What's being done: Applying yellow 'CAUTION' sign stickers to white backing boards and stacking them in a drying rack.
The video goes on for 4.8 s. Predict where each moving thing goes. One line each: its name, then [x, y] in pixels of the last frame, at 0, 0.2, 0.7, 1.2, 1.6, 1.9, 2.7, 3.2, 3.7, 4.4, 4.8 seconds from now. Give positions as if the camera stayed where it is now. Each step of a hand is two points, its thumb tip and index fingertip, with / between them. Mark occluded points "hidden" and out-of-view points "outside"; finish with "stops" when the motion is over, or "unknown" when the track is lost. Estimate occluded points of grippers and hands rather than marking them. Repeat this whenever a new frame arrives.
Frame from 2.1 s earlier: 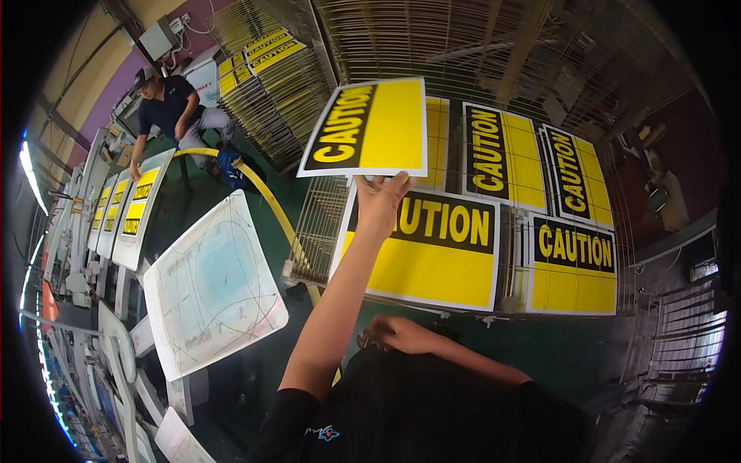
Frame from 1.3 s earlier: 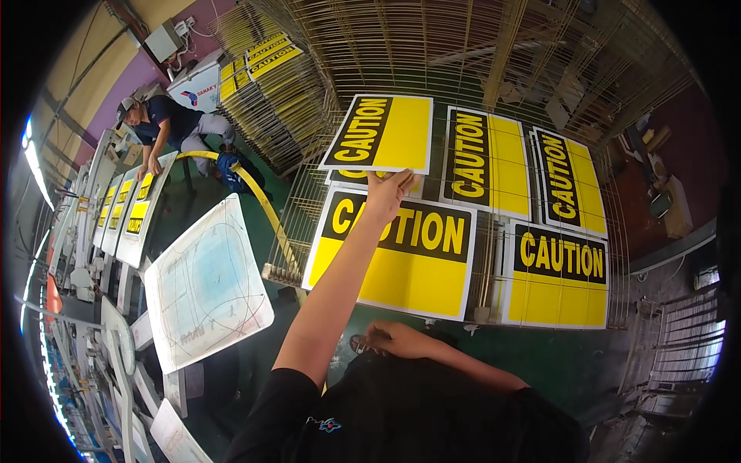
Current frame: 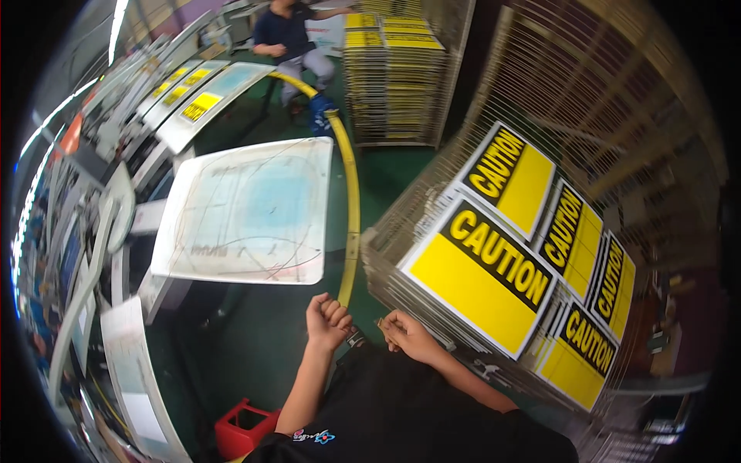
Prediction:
small tan blade tool: [383, 324] [349, 318] [286, 311] [254, 288] [271, 291] [293, 301] [252, 280] [246, 294] [244, 290] [258, 319] [265, 319]
left hand: [326, 293]/[320, 314] [298, 304]/[294, 327] [222, 319]/[231, 299] [221, 315]/[243, 288] [216, 311]/[238, 286] unknown
right hand: [385, 323]/[385, 329] [350, 316]/[350, 321] [288, 311]/[289, 311] [249, 287]/[250, 283] [267, 292]/[269, 288] [289, 300]/[292, 299] [245, 294]/[246, 279] [240, 313]/[244, 300] [248, 296]/[250, 304] [258, 334]/[253, 331] [265, 332]/[260, 335]

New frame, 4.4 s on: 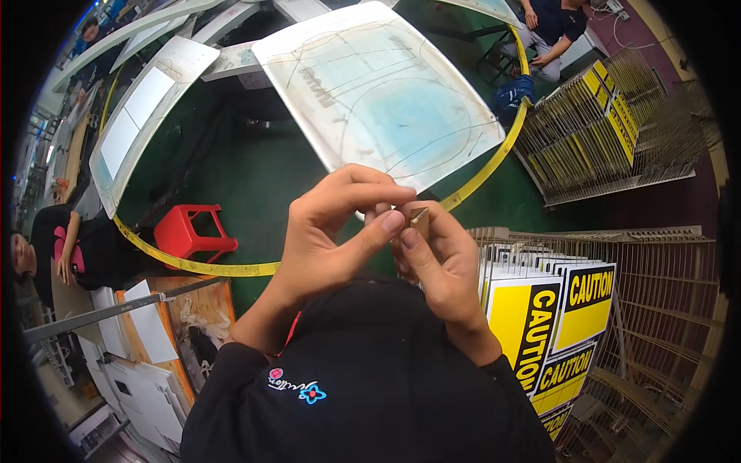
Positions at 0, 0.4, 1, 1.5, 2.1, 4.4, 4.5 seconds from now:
yellow CAUTION sign: hidden [376, 50] [376, 50] [376, 50] [376, 50] [564, 396] [562, 400]
small tan blade tool: [419, 219] [429, 229] [431, 227] [416, 199] [386, 102] [512, 454] [511, 455]
left hand: [396, 221]/[407, 194] [409, 224]/[419, 209] [410, 213]/[419, 200] [396, 190]/[398, 184] [350, 148]/[349, 146] [507, 409]/[528, 393] [503, 415]/[524, 400]
right hand: [404, 234]/[392, 220] [419, 242]/[397, 232] [413, 231]/[412, 196] [409, 209]/[411, 179] [388, 101]/[391, 104] [522, 446]/[530, 431] [521, 446]/[530, 434]

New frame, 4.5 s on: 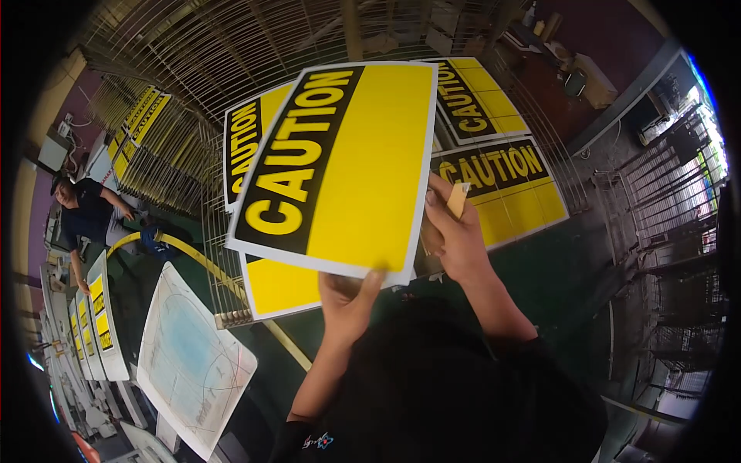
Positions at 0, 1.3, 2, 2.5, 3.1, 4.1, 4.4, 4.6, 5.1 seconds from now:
yellow CAUTION sign: [339, 168] [379, 113] [378, 110] [373, 104] stops
yellow CAUTION sign: [104, 330] [104, 330] [104, 330] [104, 330] [104, 330] [104, 330] [104, 330] [170, 401] [154, 407]
small tan blade tool: [457, 199] hidden hidden hidden [189, 354] [201, 384] [198, 385] [197, 387] [210, 373]
left hand: [371, 272]/[347, 243] [386, 306]/[378, 281] [381, 309]/[372, 285] [362, 322]/[351, 298] [249, 376]/[241, 362] [206, 408]/[209, 401] [199, 399]/[203, 391] [195, 397]/[194, 388] [171, 403]/[171, 396]
right hand: [433, 196]/[417, 179] [430, 110]/[426, 109] [427, 108]/[424, 106] [398, 84]/[407, 83] [191, 355]/[184, 351] [202, 385]/[199, 382] [199, 387]/[196, 384] [197, 388]/[195, 384] [209, 374]/[207, 369]

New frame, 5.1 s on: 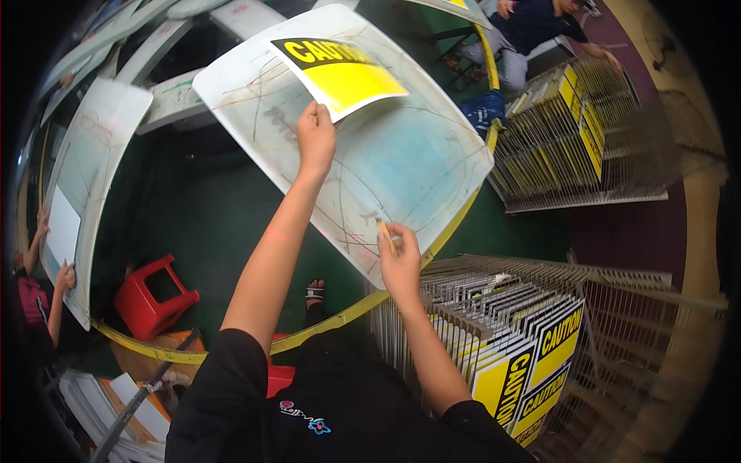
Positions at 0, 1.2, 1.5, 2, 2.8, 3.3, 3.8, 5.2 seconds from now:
yellow CAUTION sign: [342, 75] outside outside outside outside outside outside hidden
small tan blade tool: [387, 235] outside outside outside outside outside hidden [330, 156]
left hand: [329, 105]/[341, 108] [475, 457]/[480, 447] [458, 462]/[462, 451] [458, 462]/[462, 452] [460, 461]/[463, 447] [457, 461]/[461, 447] [463, 460]/[470, 446] [310, 228]/[311, 214]
right hand: [387, 236]/[392, 229] outside outside outside outside outside [402, 431]/[394, 428] [334, 162]/[331, 153]

